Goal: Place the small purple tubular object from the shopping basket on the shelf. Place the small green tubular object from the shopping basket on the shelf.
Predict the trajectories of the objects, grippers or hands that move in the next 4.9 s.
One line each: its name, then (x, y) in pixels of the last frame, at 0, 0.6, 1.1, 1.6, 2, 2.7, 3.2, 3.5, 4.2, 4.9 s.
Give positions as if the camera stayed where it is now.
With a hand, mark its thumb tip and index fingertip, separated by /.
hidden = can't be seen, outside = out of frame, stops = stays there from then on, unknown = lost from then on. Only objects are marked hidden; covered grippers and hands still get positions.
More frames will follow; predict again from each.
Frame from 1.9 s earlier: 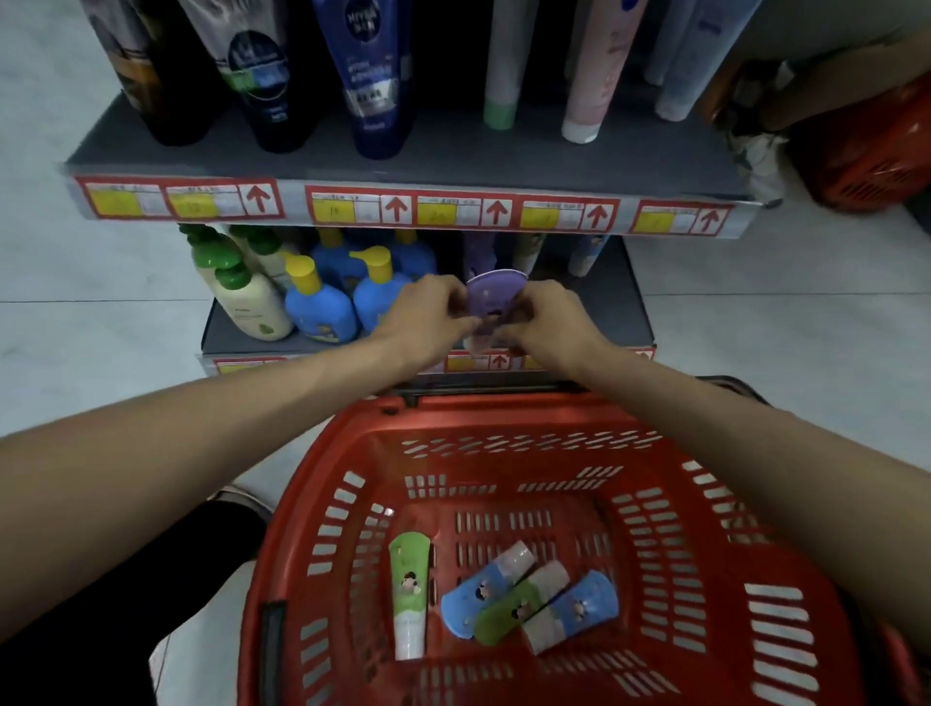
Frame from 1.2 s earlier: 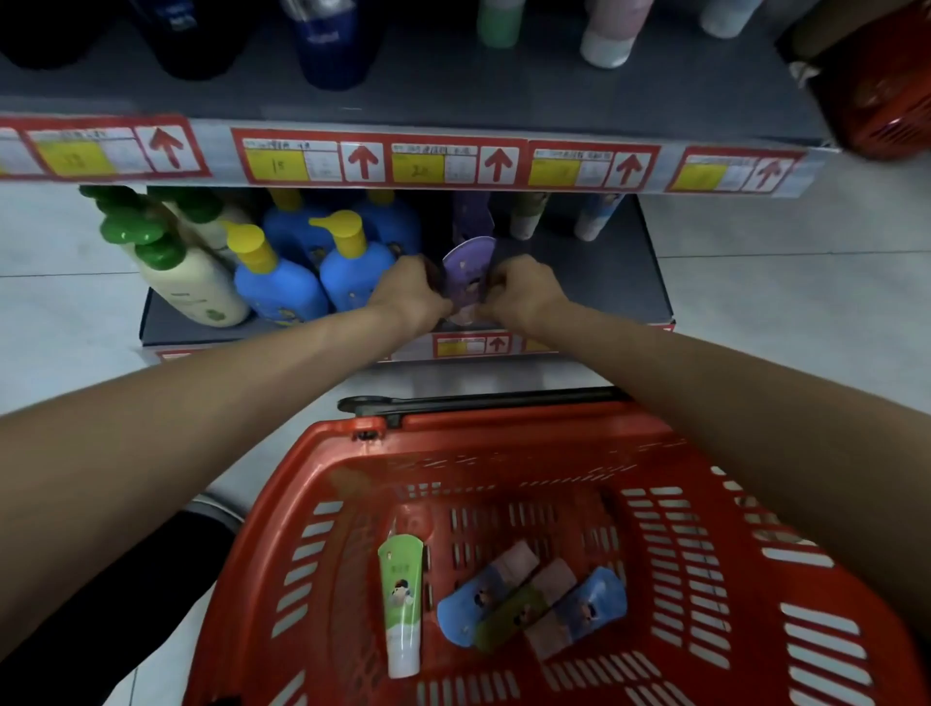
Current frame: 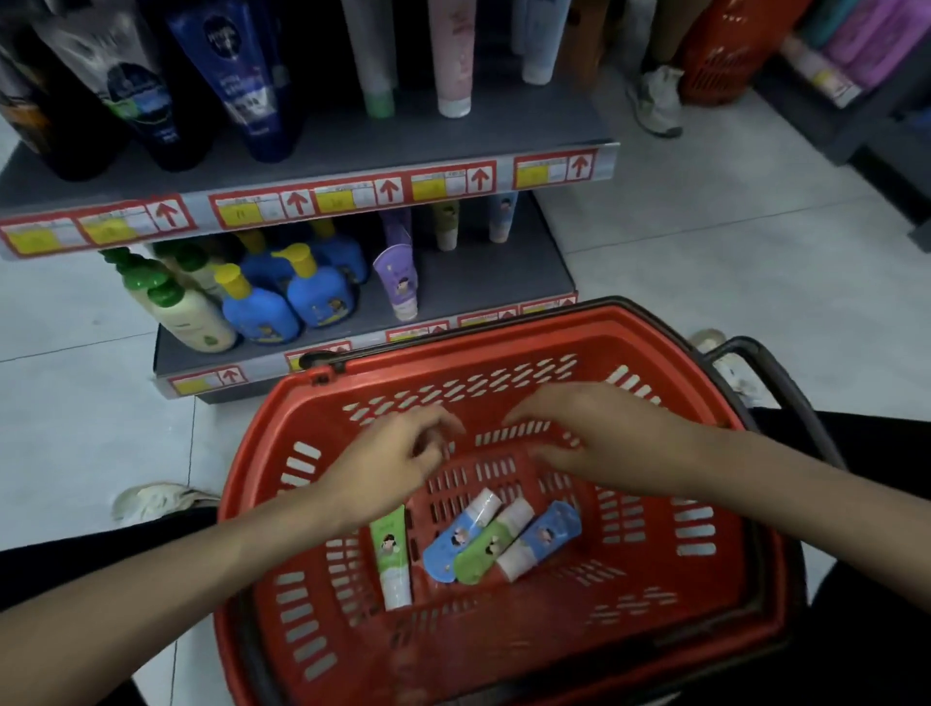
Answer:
green cartoon tube: (492, 542) (492, 542) (503, 527) (500, 486) (491, 353) (546, 247) (564, 247) (567, 261) (517, 238) (505, 224)
left hand: (432, 440)/(462, 431) (495, 541)/(483, 512) (485, 537)/(476, 523) (487, 479)/(478, 463) (503, 329)/(484, 344) (497, 260)/(545, 303) (557, 286)/(534, 252) (562, 327)/(534, 256) (545, 299)/(548, 256) (481, 262)/(486, 234)
right hand: (530, 446)/(503, 411) (591, 464)/(569, 446) (585, 468)/(563, 450) (546, 462)/(536, 439) (494, 389)/(496, 321) (561, 260)/(540, 245) (567, 283)/(557, 247) (576, 333)/(551, 261) (584, 292)/(575, 222) (515, 245)/(509, 208)

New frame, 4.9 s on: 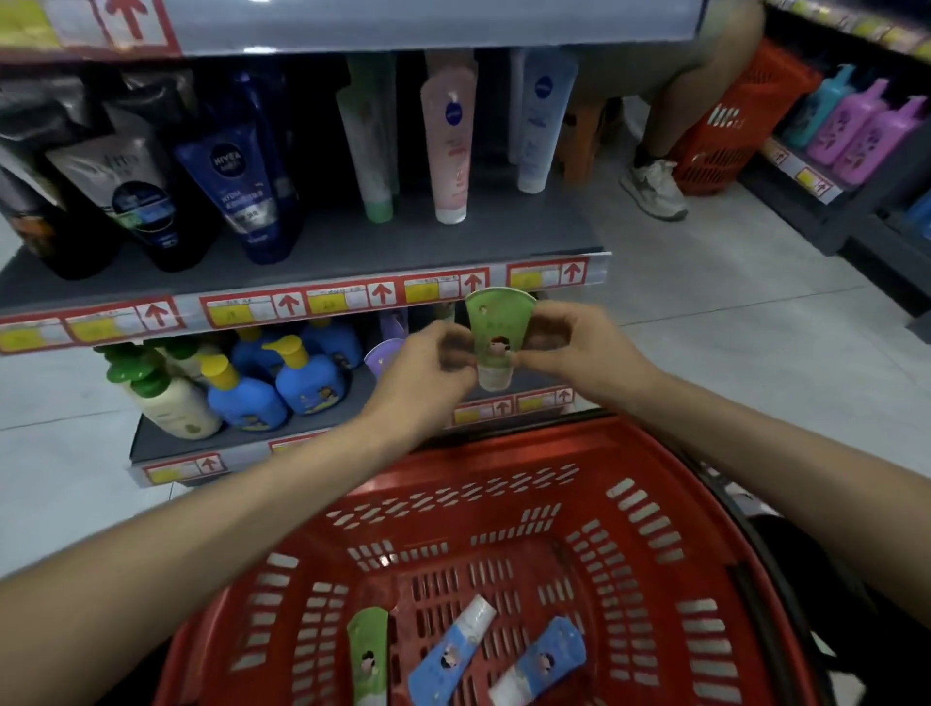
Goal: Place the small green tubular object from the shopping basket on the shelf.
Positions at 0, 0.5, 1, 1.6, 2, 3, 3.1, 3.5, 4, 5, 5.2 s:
green cartoon tube: (498, 335) (467, 338) (458, 331) (446, 322) stops
green cartoon tube: (368, 657) (368, 657) (368, 657) (368, 657) (368, 657) (368, 657) (357, 680) (397, 627) (548, 428) (539, 368) (527, 364)
left hand: (472, 372)/(478, 344) (467, 372)/(470, 363) unknown
right hand: (506, 358)/(501, 320) (470, 367)/(477, 348) unknown

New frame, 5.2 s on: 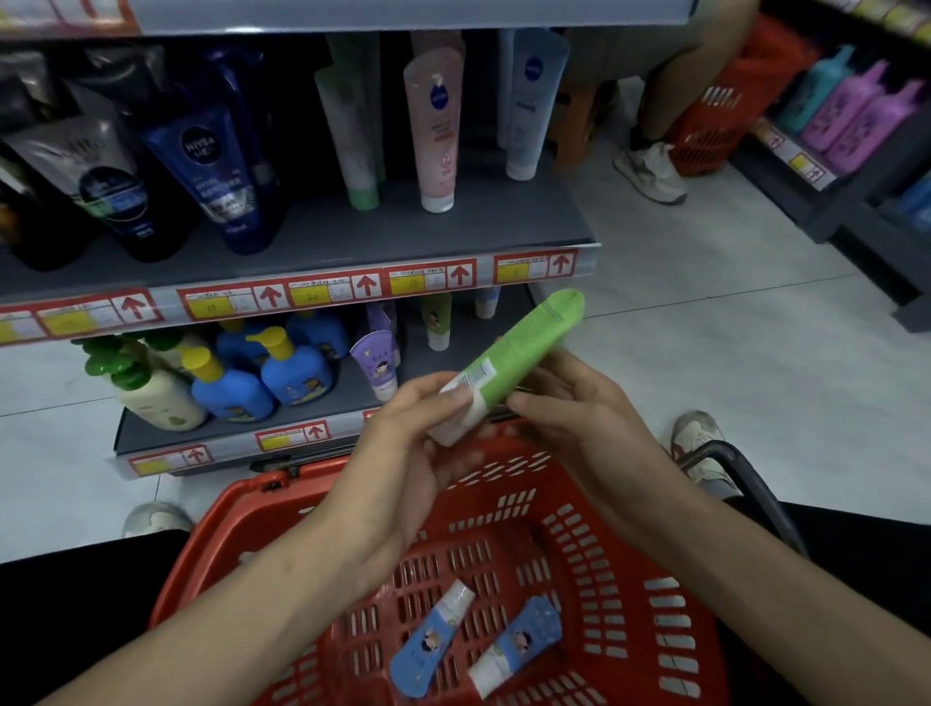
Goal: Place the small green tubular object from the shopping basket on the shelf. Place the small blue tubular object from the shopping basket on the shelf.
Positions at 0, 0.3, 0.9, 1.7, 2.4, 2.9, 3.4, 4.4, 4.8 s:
green cartoon tube: (509, 365) (510, 352) (522, 328) (460, 339) (437, 331) stops
blue cartoon tube: (431, 639) (431, 639) (431, 639) (431, 639) (431, 639) (431, 639) (431, 639) (431, 639) (516, 577)
left hand: (471, 396)/(475, 380) (457, 365)/(508, 388) (498, 367)/(512, 347) (464, 377)/(456, 375) (442, 373)/(443, 367) (432, 363)/(439, 356) (421, 496)/(452, 490) (482, 532)/(468, 513) (519, 610)/(507, 557)
right hand: (509, 401)/(501, 357) (495, 392)/(510, 354) (508, 369)/(517, 324) (458, 368)/(461, 345) (459, 363)/(459, 345) (513, 374)/(509, 332) (527, 535)/(519, 484) (649, 529)/(658, 525) (648, 558)/(637, 538)

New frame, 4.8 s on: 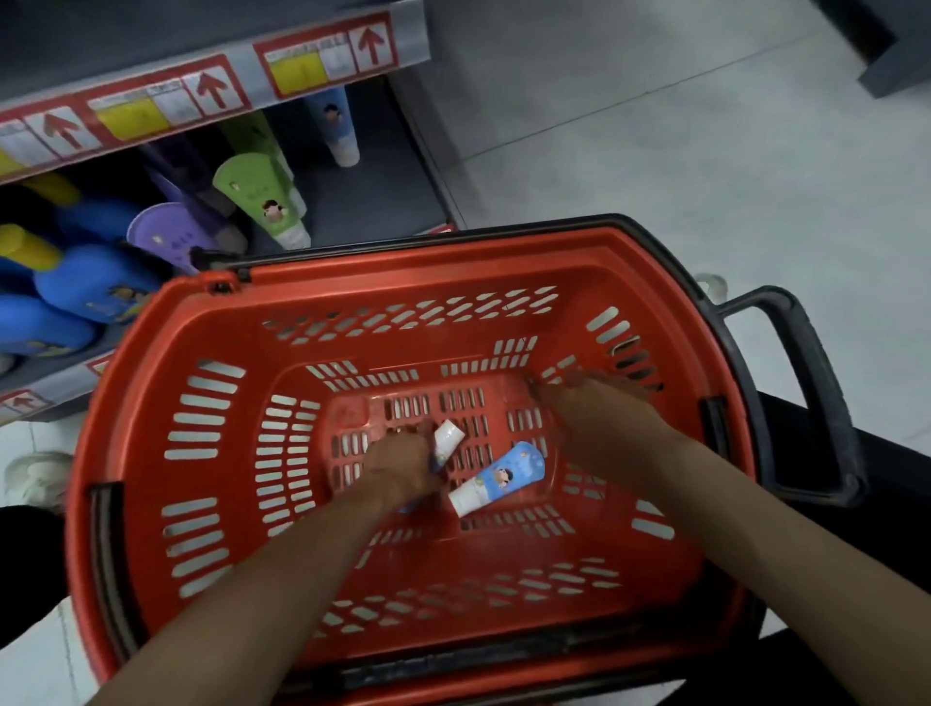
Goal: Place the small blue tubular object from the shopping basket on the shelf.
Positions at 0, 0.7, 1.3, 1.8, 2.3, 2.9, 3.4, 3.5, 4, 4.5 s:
blue cartoon tube: (438, 450) (434, 499) (440, 478) (303, 467) (351, 337) (350, 358) (344, 306) (341, 296) (349, 175) (345, 156)
left hand: (442, 480)/(427, 433) (461, 514)/(441, 472) (426, 498)/(424, 459) (348, 468)/(323, 297) (344, 379)/(350, 334) (344, 355)/(401, 343) (363, 324)/(345, 307) (379, 318)/(342, 288) (368, 221)/(333, 194) (363, 182)/(338, 173)
right hand: (544, 416)/(536, 396) (587, 476)/(571, 454) (528, 480)/(506, 445) (398, 475)/(399, 413) (360, 422)/(413, 350) (343, 458)/(403, 388) (423, 365)/(394, 296) (418, 354)/(381, 281) (380, 242)/(371, 191) (372, 196)/(377, 188)

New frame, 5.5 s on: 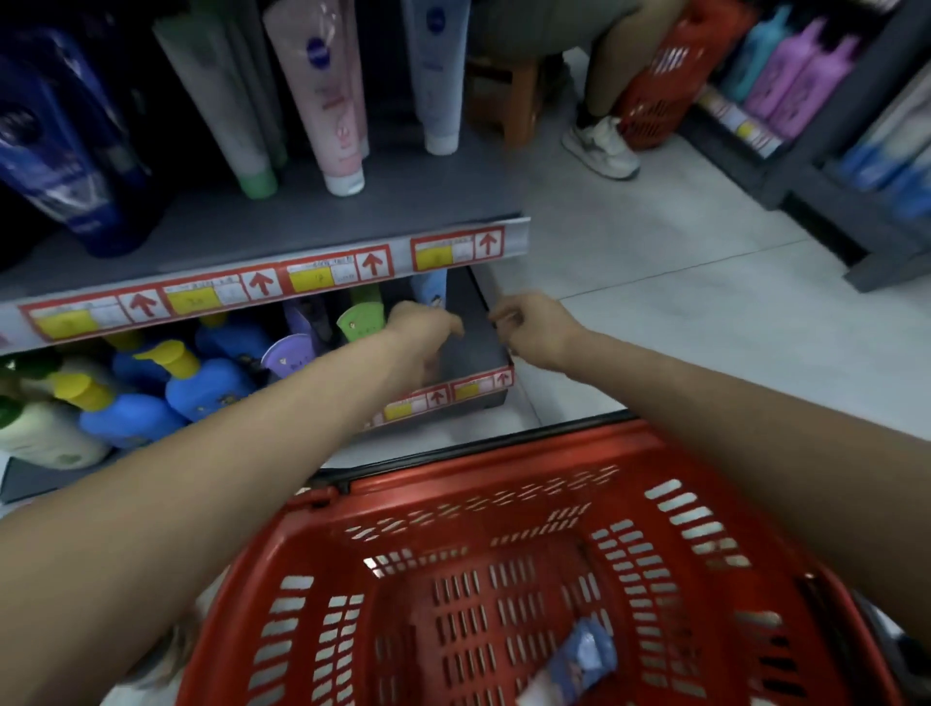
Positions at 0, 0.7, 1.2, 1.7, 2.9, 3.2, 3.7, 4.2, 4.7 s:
blue cartoon tube: (572, 665) (572, 665) (573, 666) (568, 655) (497, 425) (503, 436) (505, 407) (497, 361) (460, 338)
left hand: (473, 328)/(448, 320) (618, 528)/(653, 526) (589, 679)/(556, 672) (568, 662)/(569, 618) (513, 471)/(493, 434) (491, 481)/(519, 441) (482, 458)/(484, 413) (503, 421)/(475, 379) (460, 365)/(453, 339)
right hand: (514, 329)/(496, 316) (709, 564)/(671, 532) (726, 644)/(673, 607) (726, 619)/(670, 588) (504, 494)/(506, 447) (486, 499)/(535, 464) (520, 477)/(514, 419) (499, 429)/(488, 361) (461, 383)/(478, 361)

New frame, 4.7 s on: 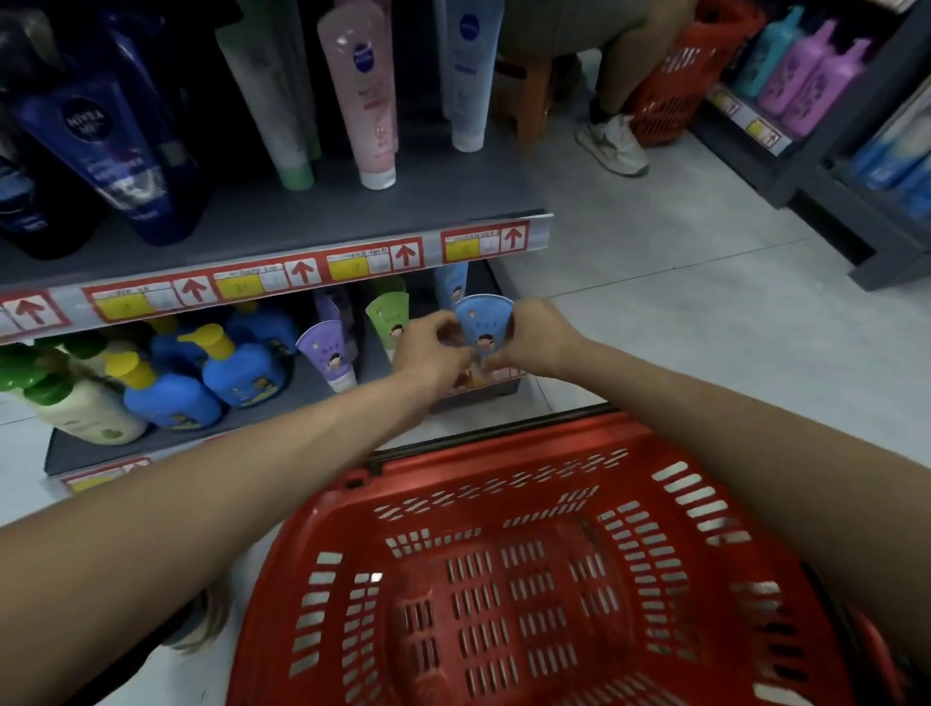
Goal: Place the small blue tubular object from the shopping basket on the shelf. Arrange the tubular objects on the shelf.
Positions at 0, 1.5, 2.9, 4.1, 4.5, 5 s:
blue cartoon tube: (484, 326) (452, 329) (452, 329) (452, 329) hidden hidden
left hand: (485, 352)/(479, 326) (422, 330)/(446, 316) (169, 564)/(175, 520) outside unknown
right hand: (485, 368)/(500, 348) (609, 360)/(604, 327) (487, 538)/(484, 490) (153, 360)/(177, 322) outside unknown

